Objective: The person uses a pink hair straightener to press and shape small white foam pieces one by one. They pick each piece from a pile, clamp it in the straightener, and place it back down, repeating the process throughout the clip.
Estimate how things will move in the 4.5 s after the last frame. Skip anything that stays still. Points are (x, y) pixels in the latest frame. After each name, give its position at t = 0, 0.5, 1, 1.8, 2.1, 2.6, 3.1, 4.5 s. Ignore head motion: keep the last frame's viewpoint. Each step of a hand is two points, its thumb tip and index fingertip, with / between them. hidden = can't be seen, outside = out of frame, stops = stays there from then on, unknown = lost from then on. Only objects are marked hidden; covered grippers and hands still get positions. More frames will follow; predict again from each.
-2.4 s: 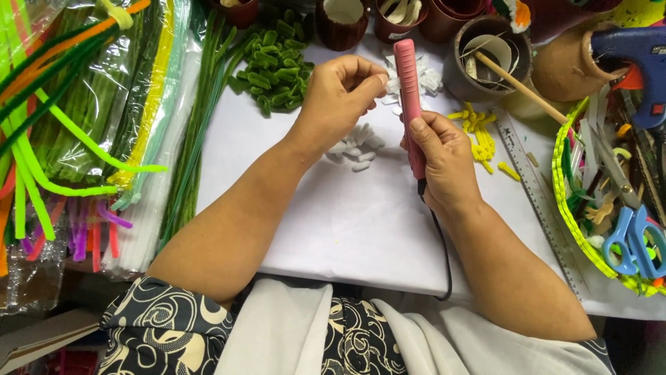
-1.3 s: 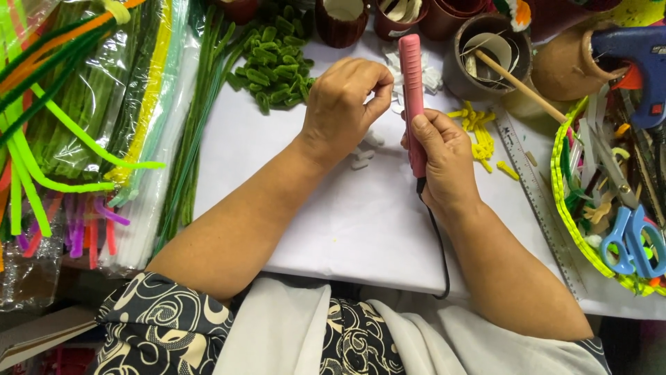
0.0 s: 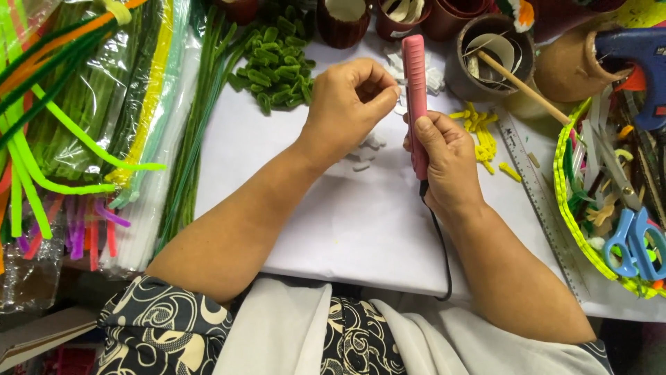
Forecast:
pink hair straightener: (417, 106) (420, 104) (414, 103) (442, 91) (435, 96) (410, 104) (407, 109) (482, 69)
left hand: (395, 90)/(394, 97) (430, 105)/(422, 98) (429, 104)/(419, 99) (364, 38)/(367, 41) (378, 53)/(385, 48) (410, 64)/(393, 81) (390, 56)/(382, 90) (407, 54)/(416, 63)
right hand: (421, 116)/(408, 120) (421, 118)/(412, 119) (412, 124)/(409, 123) (439, 110)/(428, 116) (432, 115)/(420, 116) (417, 131)/(437, 115) (414, 131)/(433, 116) (477, 93)/(462, 93)

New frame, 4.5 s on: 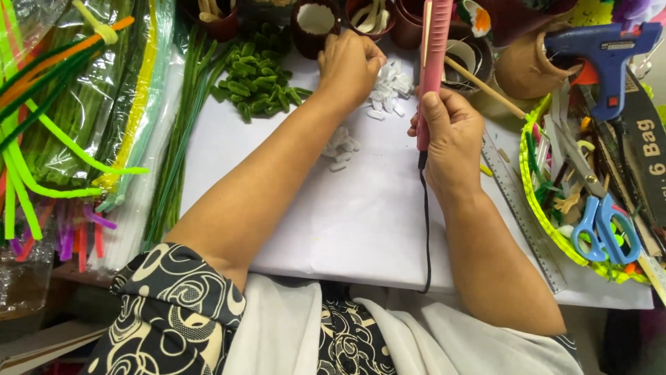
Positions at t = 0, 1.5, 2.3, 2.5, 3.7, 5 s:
pink hair straightener: (431, 71) (378, 101) (378, 101) (381, 98) (397, 91) (401, 90)
small white foam piece: hidden (336, 125) (339, 112) (347, 113) (368, 114) (370, 110)
left hand: (373, 62)/(382, 70) (332, 124)/(337, 127) (340, 120)/(340, 118) (349, 124)/(346, 101) (366, 119)/(361, 108) (367, 105)/(360, 111)
right hand: (427, 92)/(418, 93) (382, 113)/(370, 124) (382, 115)/(372, 127) (384, 114)/(372, 121) (403, 111)/(381, 105) (409, 111)/(389, 106)

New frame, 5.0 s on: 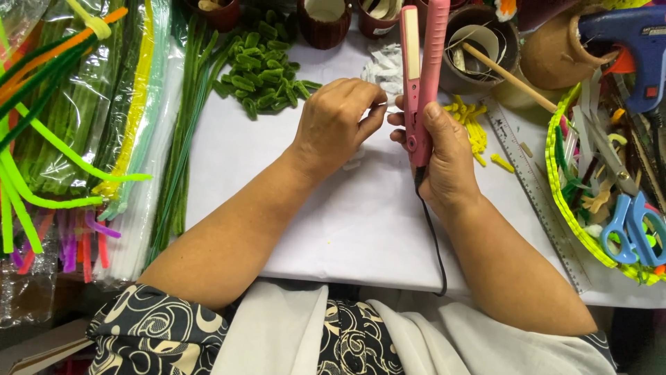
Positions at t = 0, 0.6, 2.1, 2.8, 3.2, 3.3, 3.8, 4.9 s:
pink hair straightener: (423, 81) (423, 82) (392, 97) (383, 106) (385, 107) stops
small white foam piece: (388, 104) (390, 109) (368, 65) hidden hidden hidden hidden hidden
left hand: (384, 98)/(377, 105) (389, 102)/(379, 109) (351, 76)/(354, 82) (355, 86)/(353, 91) (356, 86)/(358, 91) (357, 86)/(361, 91) (356, 87)/(360, 90) (361, 83)/(360, 88)
right hand: (432, 105)/(408, 99) (432, 104)/(406, 99) (395, 118)/(383, 125) (383, 124)/(380, 126) (383, 123)/(380, 124) (384, 123)/(381, 125) stops

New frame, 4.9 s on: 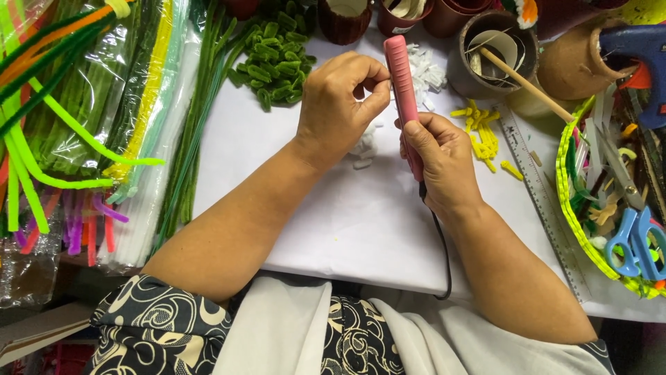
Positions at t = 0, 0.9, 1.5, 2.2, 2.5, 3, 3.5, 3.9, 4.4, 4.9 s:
pink hair straightener: (407, 106) (414, 102) (414, 103) (414, 103) (415, 103) (421, 99) (430, 92) (405, 106) (407, 105) (444, 86)
left hand: (382, 82)/(381, 87) (377, 82)/(377, 90) (378, 82)/(378, 89) (378, 82)/(378, 88) (378, 82)/(378, 89) (375, 81)/(377, 89) (370, 89)/(373, 92) (373, 82)/(375, 87) (373, 85)/(376, 91) (380, 79)/(384, 84)
right hand: (406, 122)/(398, 125) (414, 117)/(405, 122) (415, 118)/(405, 122) (415, 118)/(405, 124) (415, 118)/(405, 123) (425, 110)/(408, 120) (433, 103)/(419, 115) (407, 117)/(398, 127) (410, 116)/(401, 126) (448, 95)/(429, 109)

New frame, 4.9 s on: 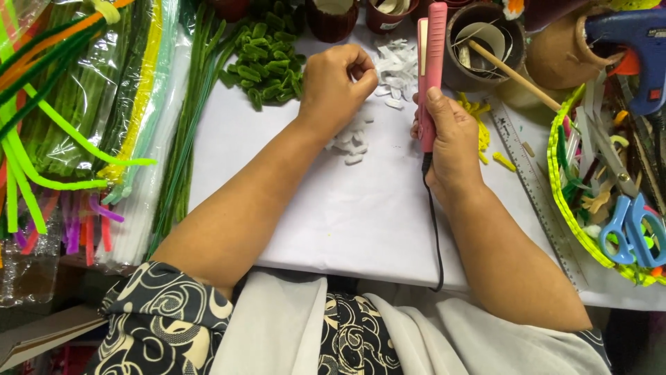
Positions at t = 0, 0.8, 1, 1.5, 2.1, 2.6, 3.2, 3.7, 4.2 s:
pink hair straightener: (430, 78) (426, 77) (425, 79) (425, 79) (411, 86) (391, 100) (400, 96) stops
small white foam piece: hidden hidden hidden (351, 79) (359, 57) (373, 68) (380, 67) stops
left hand: (367, 74)/(371, 78) (359, 122)/(358, 118) (354, 122)/(352, 120) (340, 89)/(358, 69) (353, 56)/(353, 54) (370, 69)/(366, 71) (372, 65)/(369, 66) (368, 67)/(368, 70) (366, 65)/(360, 73)
right hand: (433, 87)/(416, 102) (428, 90)/(413, 100) (428, 91)/(413, 101) (429, 89)/(413, 103) (413, 100)/(400, 112) (391, 115)/(384, 118) (398, 111)/(393, 117) stops

